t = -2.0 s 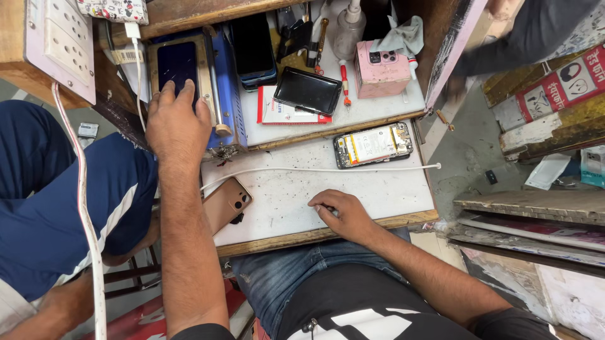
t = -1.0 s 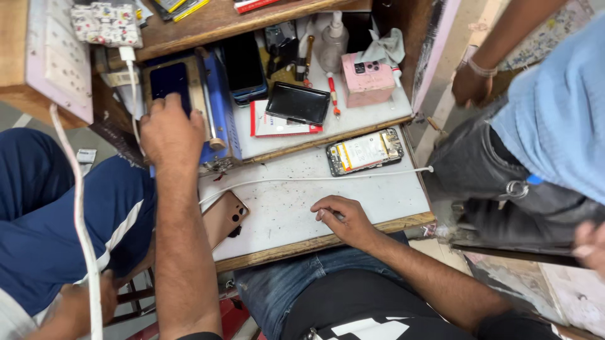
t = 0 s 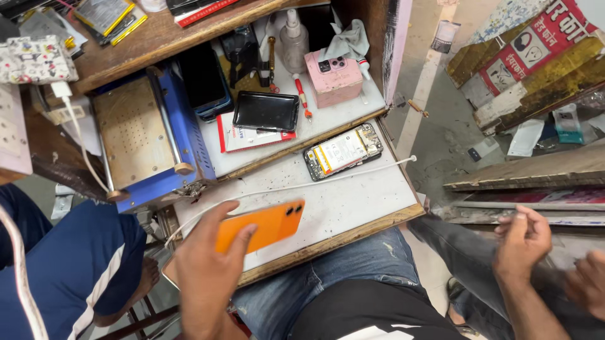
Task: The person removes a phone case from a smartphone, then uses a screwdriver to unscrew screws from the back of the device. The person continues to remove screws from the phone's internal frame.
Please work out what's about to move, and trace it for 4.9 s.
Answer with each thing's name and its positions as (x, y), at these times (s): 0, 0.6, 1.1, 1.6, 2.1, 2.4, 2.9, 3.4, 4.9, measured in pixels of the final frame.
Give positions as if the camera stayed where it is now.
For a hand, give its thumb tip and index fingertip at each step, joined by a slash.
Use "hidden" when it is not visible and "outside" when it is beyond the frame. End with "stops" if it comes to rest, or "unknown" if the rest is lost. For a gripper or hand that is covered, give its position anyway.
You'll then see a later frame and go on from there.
orange smartphone: (257, 228) (294, 213) (283, 216) (279, 208) (271, 203) (272, 204) (272, 205) (277, 211) (280, 202)
small metal pry blade: hidden hidden hidden (177, 196) (252, 203) (257, 198) (259, 198) (257, 207) hidden
left hand: (252, 227)/(232, 203) (299, 211)/(292, 190) (180, 194)/(160, 185) (176, 193)/(171, 188) (254, 209)/(245, 201) (257, 206)/(252, 196) (259, 208)/(254, 198) (258, 213)/(250, 205) (308, 213)/(259, 176)
right hand: (517, 196)/(513, 190) (287, 219)/(285, 194) (277, 211)/(279, 192) (268, 213)/(270, 196) (265, 209)/(264, 188) (264, 208)/(264, 188) (265, 207)/(264, 192) (273, 214)/(274, 195) (303, 218)/(272, 178)

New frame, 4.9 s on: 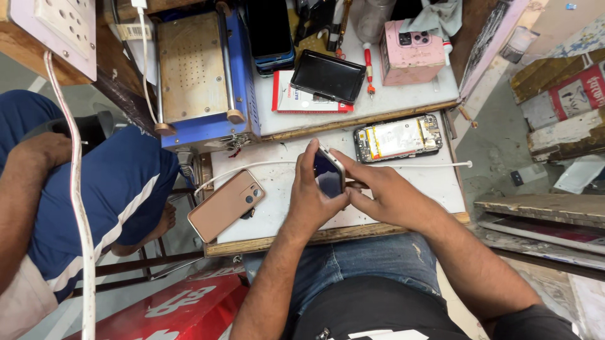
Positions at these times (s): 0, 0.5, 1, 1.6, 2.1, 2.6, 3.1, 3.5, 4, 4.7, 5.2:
orange smartphone: (329, 173) (335, 175) (342, 183) (342, 184) (343, 178) (352, 180) (332, 180) (326, 183) (340, 192) (341, 194) (342, 188)
left hand: (350, 193)/(314, 141) (358, 186)/(314, 146) (324, 180)/(327, 163) (319, 189)/(326, 167) (334, 180)/(336, 155) (347, 189)/(354, 158) (311, 192)/(316, 174) (300, 194)/(308, 170) (292, 204)/(298, 185) (290, 202)/(304, 191) (298, 197)/(302, 183)
right hand: (349, 195)/(330, 146) (356, 189)/(341, 154) (362, 159)/(348, 160) (358, 166)/(352, 167) (351, 157)/(352, 142) (347, 182)/(367, 151) (314, 196)/(332, 168) (315, 201)/(326, 161) (360, 192)/(363, 181) (353, 193)/(364, 170) (356, 185)/(367, 155)

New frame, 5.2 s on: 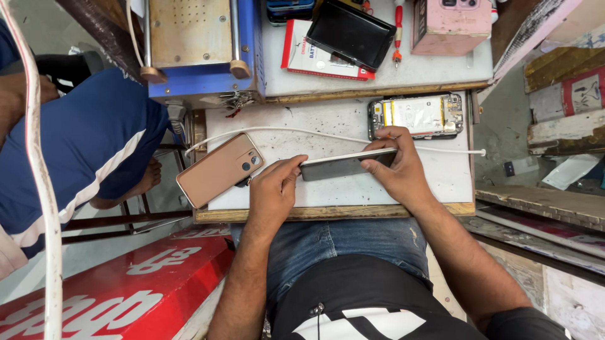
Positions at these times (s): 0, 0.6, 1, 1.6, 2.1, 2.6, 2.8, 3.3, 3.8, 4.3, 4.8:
orange smartphone: (346, 164) (354, 167) (349, 167) (343, 168) (338, 168) (336, 169) (351, 168) (344, 173) (301, 148) (312, 148) (310, 154)
left hand: (298, 170)/(304, 154) (300, 173)/(310, 155) (296, 170)/(305, 155) (286, 172)/(300, 160) (285, 171)/(299, 158) (312, 164)/(316, 159) (337, 163)/(337, 157) (339, 189)/(327, 147) (316, 159)/(296, 120) (336, 164)/(298, 125) (328, 171)/(303, 128)
right hand: (361, 163)/(377, 132) (370, 166)/(385, 149) (367, 165)/(382, 150) (359, 169)/(373, 153) (356, 168)/(370, 151) (352, 167)/(366, 151) (352, 167)/(362, 148) (342, 175)/(370, 126) (345, 195)/(331, 166) (351, 195)/(340, 159) (351, 200)/(339, 167)

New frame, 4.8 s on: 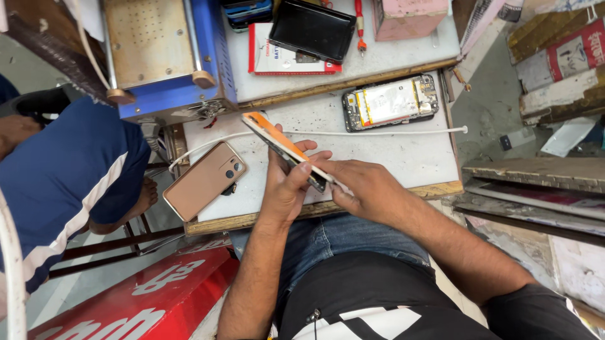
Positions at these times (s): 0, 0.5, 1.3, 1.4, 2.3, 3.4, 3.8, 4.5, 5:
orange smartphone: (287, 151) (286, 151) (289, 154) (290, 154) (299, 154) (293, 162) (289, 165) (290, 174) (300, 184)
left hand: (307, 165)/(280, 127) (299, 159)/(289, 131) (304, 155)/(287, 139) (304, 156)/(290, 140) (298, 170)/(260, 143) (322, 161)/(288, 139) (317, 164)/(283, 143) (307, 175)/(278, 152) (329, 209)/(283, 211)
right hand: (335, 191)/(317, 160) (342, 184)/(314, 157) (340, 182)/(324, 153) (343, 183)/(325, 154) (345, 161)/(306, 134) (324, 156)/(314, 143) (313, 157)/(320, 144) (320, 181)/(303, 150) (349, 166)/(341, 129)

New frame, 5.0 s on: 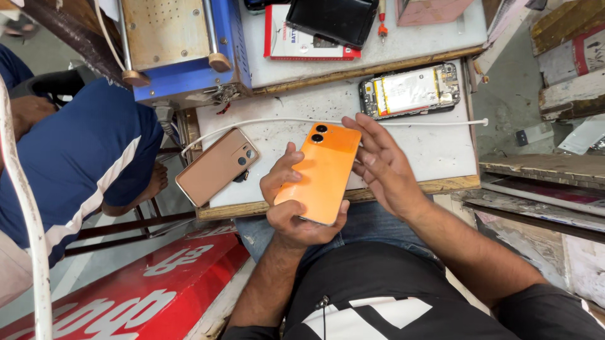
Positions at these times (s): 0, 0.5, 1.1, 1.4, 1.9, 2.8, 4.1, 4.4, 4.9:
orange smartphone: (319, 174) (338, 159) (318, 152) (322, 137) (347, 144) stops
left hand: (347, 199)/(301, 200) (344, 203)/(290, 175) (312, 176)/(279, 148) (302, 152)/(277, 120) (233, 105)/(216, 94) (313, 131)/(306, 122) (308, 122)/(308, 115) stops
right hand: (368, 157)/(360, 119) (379, 150)/(397, 118) (364, 162)/(370, 147) (362, 170)/(367, 146) (349, 138)/(354, 115) (337, 132)/(351, 117) (333, 132)/(351, 122) (334, 129)/(351, 120) (336, 129)/(352, 117)

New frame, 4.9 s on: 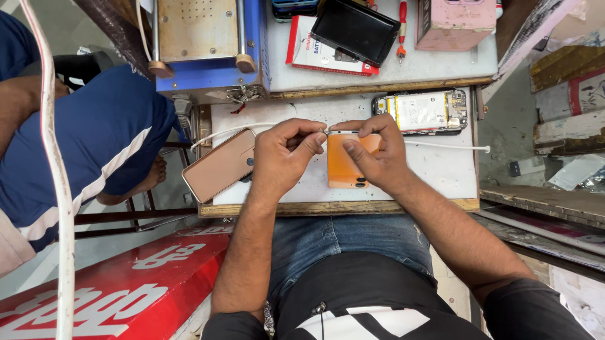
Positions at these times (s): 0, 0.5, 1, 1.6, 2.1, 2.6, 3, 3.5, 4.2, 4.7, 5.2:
orange smartphone: (351, 159) (353, 158) (352, 159) (350, 160) (350, 158) (349, 164) (350, 161) (350, 162) (341, 173) (344, 175) (344, 179)
small metal pry blade: (325, 131) (328, 136) (328, 135) (328, 130) (330, 125) (328, 134) (331, 131) (329, 134) (328, 155) (326, 158) (334, 166)
left hand: (323, 136)/(322, 128) (321, 143)/(323, 127) (321, 142)/(324, 127) (314, 142)/(323, 124) (312, 129)/(326, 115) (308, 141)/(326, 126) (316, 137)/(326, 125) (318, 144)/(324, 128) (318, 161)/(323, 146) (320, 163)/(322, 149) (322, 178)/(327, 163)
right hand: (346, 143)/(363, 133) (353, 145)/(367, 134) (352, 145)/(366, 134) (346, 147)/(365, 137) (345, 142)/(364, 134) (343, 148)/(363, 139) (344, 144)/(365, 135) (345, 146)/(361, 134) (331, 171)/(338, 151) (333, 176)/(343, 156) (336, 179)/(344, 161)

